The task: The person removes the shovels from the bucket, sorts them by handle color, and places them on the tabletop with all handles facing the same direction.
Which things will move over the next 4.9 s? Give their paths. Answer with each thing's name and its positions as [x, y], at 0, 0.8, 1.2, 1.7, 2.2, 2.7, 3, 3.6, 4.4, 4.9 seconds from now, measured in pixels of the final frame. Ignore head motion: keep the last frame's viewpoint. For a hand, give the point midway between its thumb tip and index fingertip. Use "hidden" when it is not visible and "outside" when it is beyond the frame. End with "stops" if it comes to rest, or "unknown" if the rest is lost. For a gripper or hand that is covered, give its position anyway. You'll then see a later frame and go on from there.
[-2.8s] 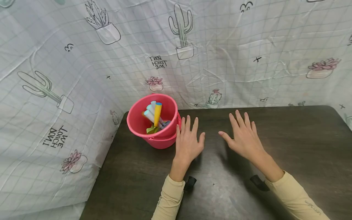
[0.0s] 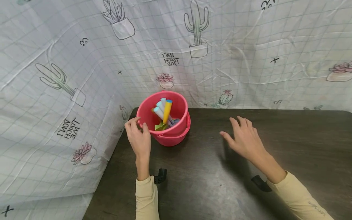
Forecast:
right hand: [232, 126] [230, 121] [228, 119] [224, 115] [211, 109] [196, 109] [192, 108] [184, 107] [181, 103] [178, 102]

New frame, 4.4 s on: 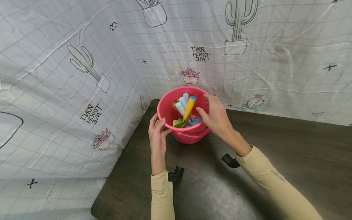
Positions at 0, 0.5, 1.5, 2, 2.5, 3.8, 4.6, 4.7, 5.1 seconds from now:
right hand: [206, 104] [203, 102] [194, 101] [192, 100] [192, 104] [192, 111] [198, 109] [198, 107] [202, 102]

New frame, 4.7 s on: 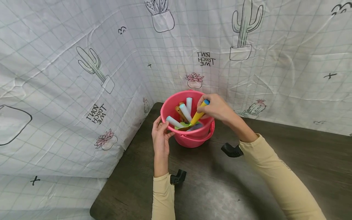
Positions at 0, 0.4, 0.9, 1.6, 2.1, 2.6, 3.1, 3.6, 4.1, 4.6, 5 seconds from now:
green shovel with yellow handle: [196, 119] [200, 116] [203, 112] [219, 101] [235, 104] [245, 104] [256, 102] [265, 110] [274, 112] [269, 118] [270, 123]
right hand: [204, 109] [208, 104] [213, 98] [233, 86] [252, 86] [266, 88] [283, 96] [295, 106] [302, 112] [288, 121] [277, 127]

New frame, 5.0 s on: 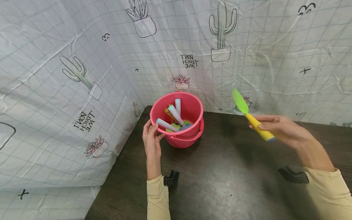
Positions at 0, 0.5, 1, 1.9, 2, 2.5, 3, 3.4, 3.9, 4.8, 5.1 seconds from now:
green shovel with yellow handle: [252, 119] [262, 114] [260, 118] [259, 123] [257, 123] [255, 127] [251, 129] [249, 133] [247, 135] [245, 137] [245, 137]
right hand: [258, 123] [263, 117] unknown

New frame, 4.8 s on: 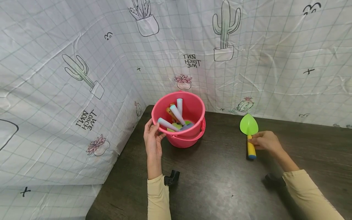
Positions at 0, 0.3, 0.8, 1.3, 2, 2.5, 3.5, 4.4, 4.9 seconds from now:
green shovel with yellow handle: [250, 137] [250, 137] [241, 137] stops
right hand: [256, 139] [256, 137] [253, 128] [239, 121] [225, 119] [218, 118] [200, 117] [180, 117] [176, 112]

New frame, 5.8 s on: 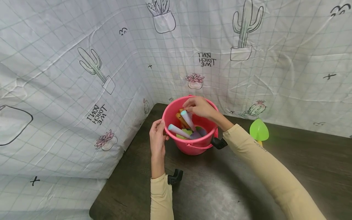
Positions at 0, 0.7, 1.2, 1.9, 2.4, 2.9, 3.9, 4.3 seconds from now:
green shovel with wooden handle: [184, 121] [184, 121] [191, 122] [192, 123] [192, 123] [199, 123] [209, 118] [211, 116]
right hand: [191, 108] [187, 115] [186, 117] [187, 119] [188, 120] [197, 116] [213, 111] [215, 108]

